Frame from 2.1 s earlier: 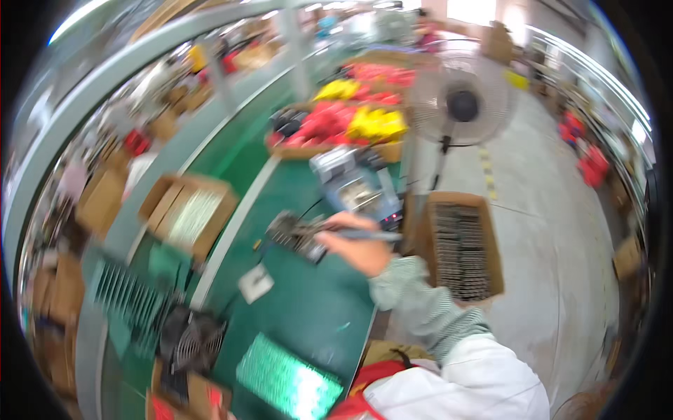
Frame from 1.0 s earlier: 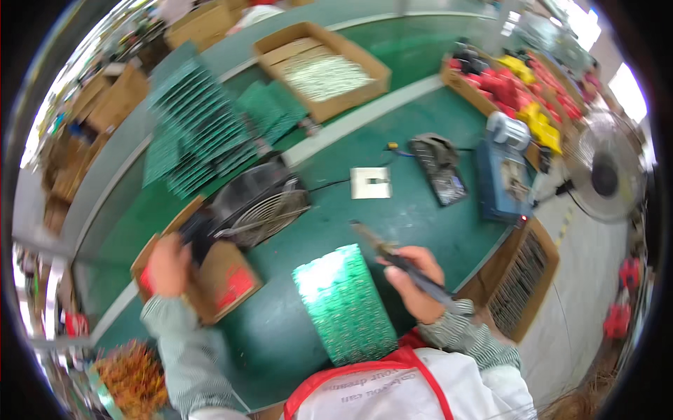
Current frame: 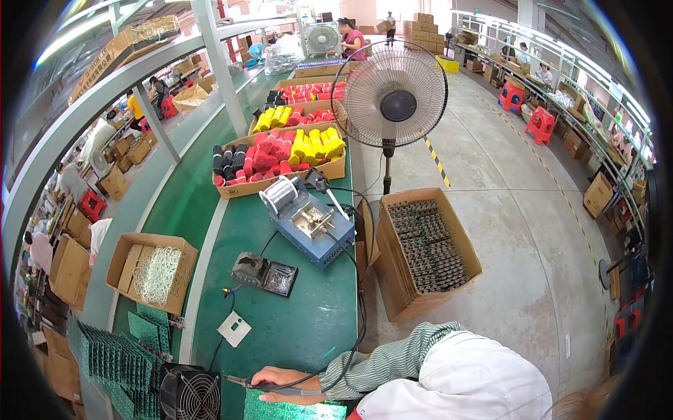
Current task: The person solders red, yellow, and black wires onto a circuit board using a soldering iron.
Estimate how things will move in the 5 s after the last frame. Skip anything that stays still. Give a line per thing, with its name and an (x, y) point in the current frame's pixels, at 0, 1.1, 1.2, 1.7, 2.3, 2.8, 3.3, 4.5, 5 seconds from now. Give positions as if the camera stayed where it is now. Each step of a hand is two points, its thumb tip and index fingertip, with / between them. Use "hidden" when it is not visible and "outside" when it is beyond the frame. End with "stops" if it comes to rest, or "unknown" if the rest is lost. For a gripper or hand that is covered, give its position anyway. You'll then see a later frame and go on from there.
grey soldering iron: (282, 390) (291, 376) (292, 377) (295, 372) (294, 367) (295, 361) (288, 374) (297, 393) (294, 395)
left hand: (135, 390)/(131, 385) (160, 418)/(155, 412) outside/(159, 415) outside outside outside outside outside outside
right hand: (263, 396)/(255, 384) (272, 384)/(261, 371) (273, 384)/(262, 371) (274, 379)/(264, 366) (275, 377)/(265, 364) (281, 376)/(272, 363) (275, 394)/(267, 382) (285, 409)/(280, 398) (287, 410)/(282, 399)

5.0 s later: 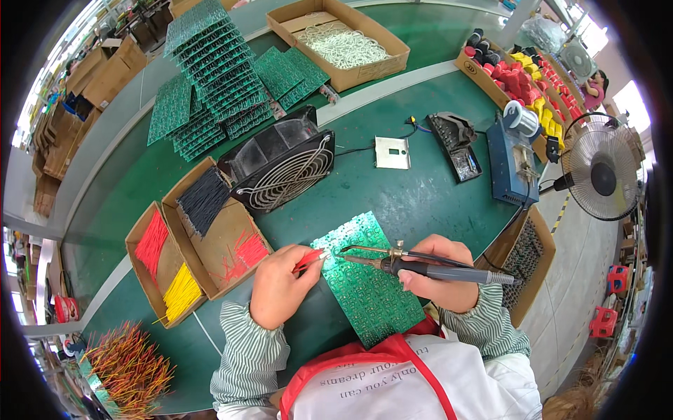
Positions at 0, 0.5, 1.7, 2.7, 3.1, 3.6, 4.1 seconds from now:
grey soldering iron: (431, 271) (423, 268) (428, 267) (429, 267) (429, 265) (435, 261) (445, 259)
left hand: (319, 265)/(313, 258) (316, 267)/(310, 258) (248, 252)/(245, 243) (322, 261)/(314, 256) (324, 263)/(317, 257) (323, 263)/(318, 257) (307, 253)/(300, 246)
right hand: (402, 278)/(409, 263) (393, 275)/(399, 260) (399, 279)/(401, 264) (401, 272)/(406, 259) (400, 268)/(407, 255) (407, 267)/(414, 252) (421, 264)/(427, 250)

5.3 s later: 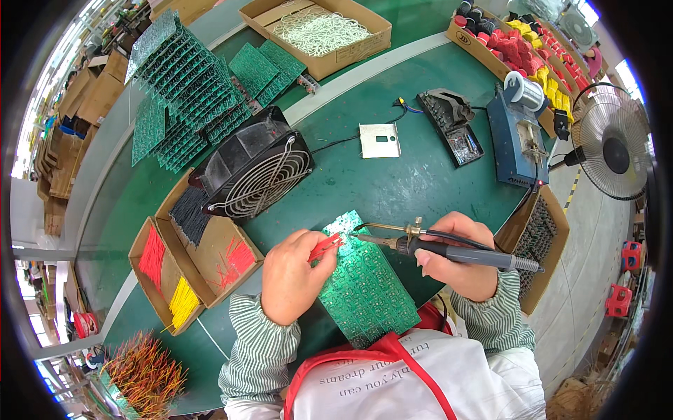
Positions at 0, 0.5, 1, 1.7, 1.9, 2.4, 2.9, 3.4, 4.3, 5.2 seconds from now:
grey soldering iron: (448, 252) (461, 254) (463, 248) (466, 253) (458, 273) (430, 293) (424, 290) (442, 288) (445, 283) (455, 276)
bunch of red wires: (325, 246) (217, 239) (344, 237) (331, 239) (249, 256) (305, 290) (308, 288) (261, 283) (323, 280) (342, 268)
left hand: (333, 250)/(323, 245) (218, 242)/(215, 234) (350, 240)/(342, 236) (330, 244)/(324, 239) (254, 257)/(247, 250) (318, 290)/(310, 287) (319, 290)/(311, 288) (267, 280)/(262, 275) (331, 285)/(325, 277) (348, 272)/(341, 268)
right hand: (421, 256)/(428, 242) (432, 259)/(440, 245) (433, 252)/(439, 239) (439, 258)/(446, 244) (431, 278)/(439, 262) (397, 298)/(405, 284) (394, 297)/(402, 283) (414, 293)/(423, 279) (416, 289)/(425, 273) (429, 282)/(437, 266)

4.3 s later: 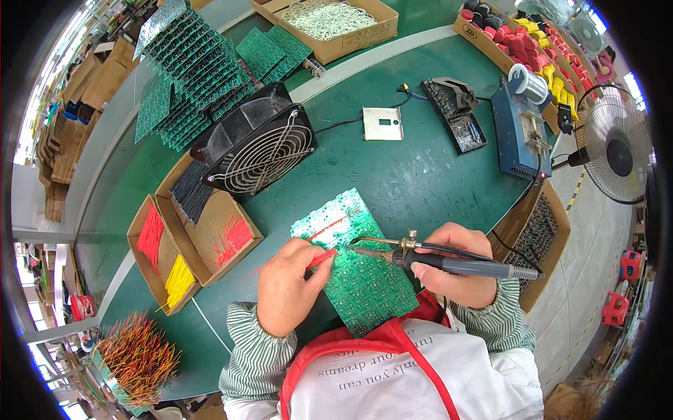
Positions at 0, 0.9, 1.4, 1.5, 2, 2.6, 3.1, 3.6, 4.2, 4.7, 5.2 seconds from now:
grey soldering iron: (446, 264) (455, 258) (461, 255) (464, 254) (476, 254) (469, 251) (473, 252) (471, 249) (467, 264) (446, 285) (459, 302)
bunch of red wires: (321, 258) (340, 246) (342, 247) (340, 248) (353, 240) (356, 238) (355, 237) (352, 238) hidden hidden (271, 312)
left hand: (329, 263)/(323, 255) (347, 251)/(339, 246) (347, 251)/(340, 246) (341, 250)/(337, 245) (355, 244)/(349, 237) (364, 241)/(357, 237) (362, 241)/(354, 237) (360, 240)/(350, 235) (244, 224)/(247, 218) (297, 216)/(296, 208) (280, 313)/(275, 308)
right hand: (416, 269)/(425, 253) (429, 262)/(437, 247) (436, 260)/(444, 244) (437, 258)/(446, 242) (450, 257)/(458, 243) (445, 254)/(450, 240) (447, 254)/(455, 240) (445, 251)/(451, 238) (440, 272)/(440, 252) (422, 299)/(420, 280) (429, 308)/(437, 293)

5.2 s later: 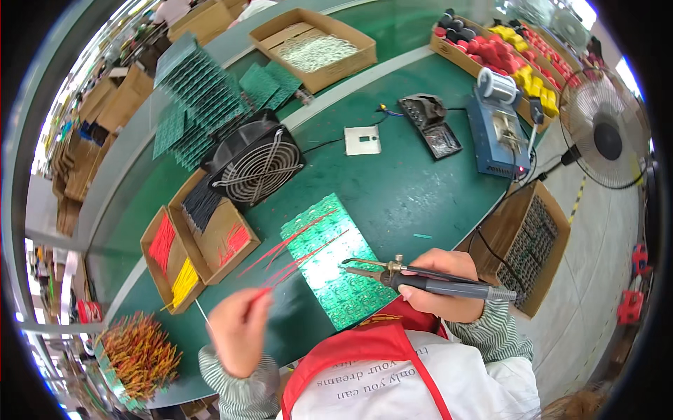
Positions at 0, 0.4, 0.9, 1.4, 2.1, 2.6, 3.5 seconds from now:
grey soldering iron: (433, 285) (411, 286) (403, 280) (416, 278) (416, 274) (429, 273) (435, 264)
bunch of red wires: (260, 296) (296, 285) (298, 285) (245, 269) (314, 274) (254, 257) (330, 265)
left hand: (267, 297)/(263, 292) (308, 286)/(302, 284) (311, 285)/(304, 282) (253, 271)/(248, 269) (321, 277)/(315, 273) (263, 259)/(257, 256) (336, 268)/(329, 264)
right hand: (403, 291)/(410, 276) (381, 293)/(388, 278) (374, 289)/(380, 275) (389, 285)/(395, 270) (390, 281)/(397, 267) (402, 280)/(409, 265) (411, 271)/(418, 256)

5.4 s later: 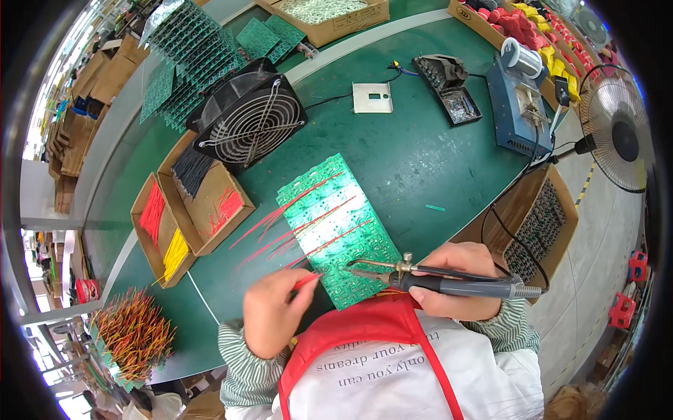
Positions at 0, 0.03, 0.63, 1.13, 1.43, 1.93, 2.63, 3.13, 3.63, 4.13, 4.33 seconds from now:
grey soldering iron: (444, 286) (442, 287) (428, 284) (439, 281) (450, 279) (447, 278) (465, 275) (468, 271) (469, 269) (480, 268) (485, 266)
bunch of red wires: (306, 281) (307, 282) (312, 276) (285, 272) (316, 275) (331, 270) (313, 268) (347, 262) (349, 262) (288, 251) (362, 256)
left hand: (305, 280)/(301, 273) (310, 282)/(306, 275) (321, 282)/(316, 276) (284, 270)/(278, 266) (313, 273)/(310, 270) (338, 274)/(333, 270) (314, 264)/(304, 262) (354, 264)/(346, 260) (353, 264)/(346, 261) (289, 259)/(284, 253) (363, 259)/(356, 253)
right hand: (417, 288)/(426, 272) (412, 290)/(422, 274) (399, 290)/(408, 275) (409, 288)/(420, 272) (421, 285)/(430, 270) (419, 283)/(428, 268) (437, 280)/(447, 264) (440, 275)/(448, 261) (442, 274)/(450, 260) (455, 274)/(464, 258) (460, 271)/(469, 255)

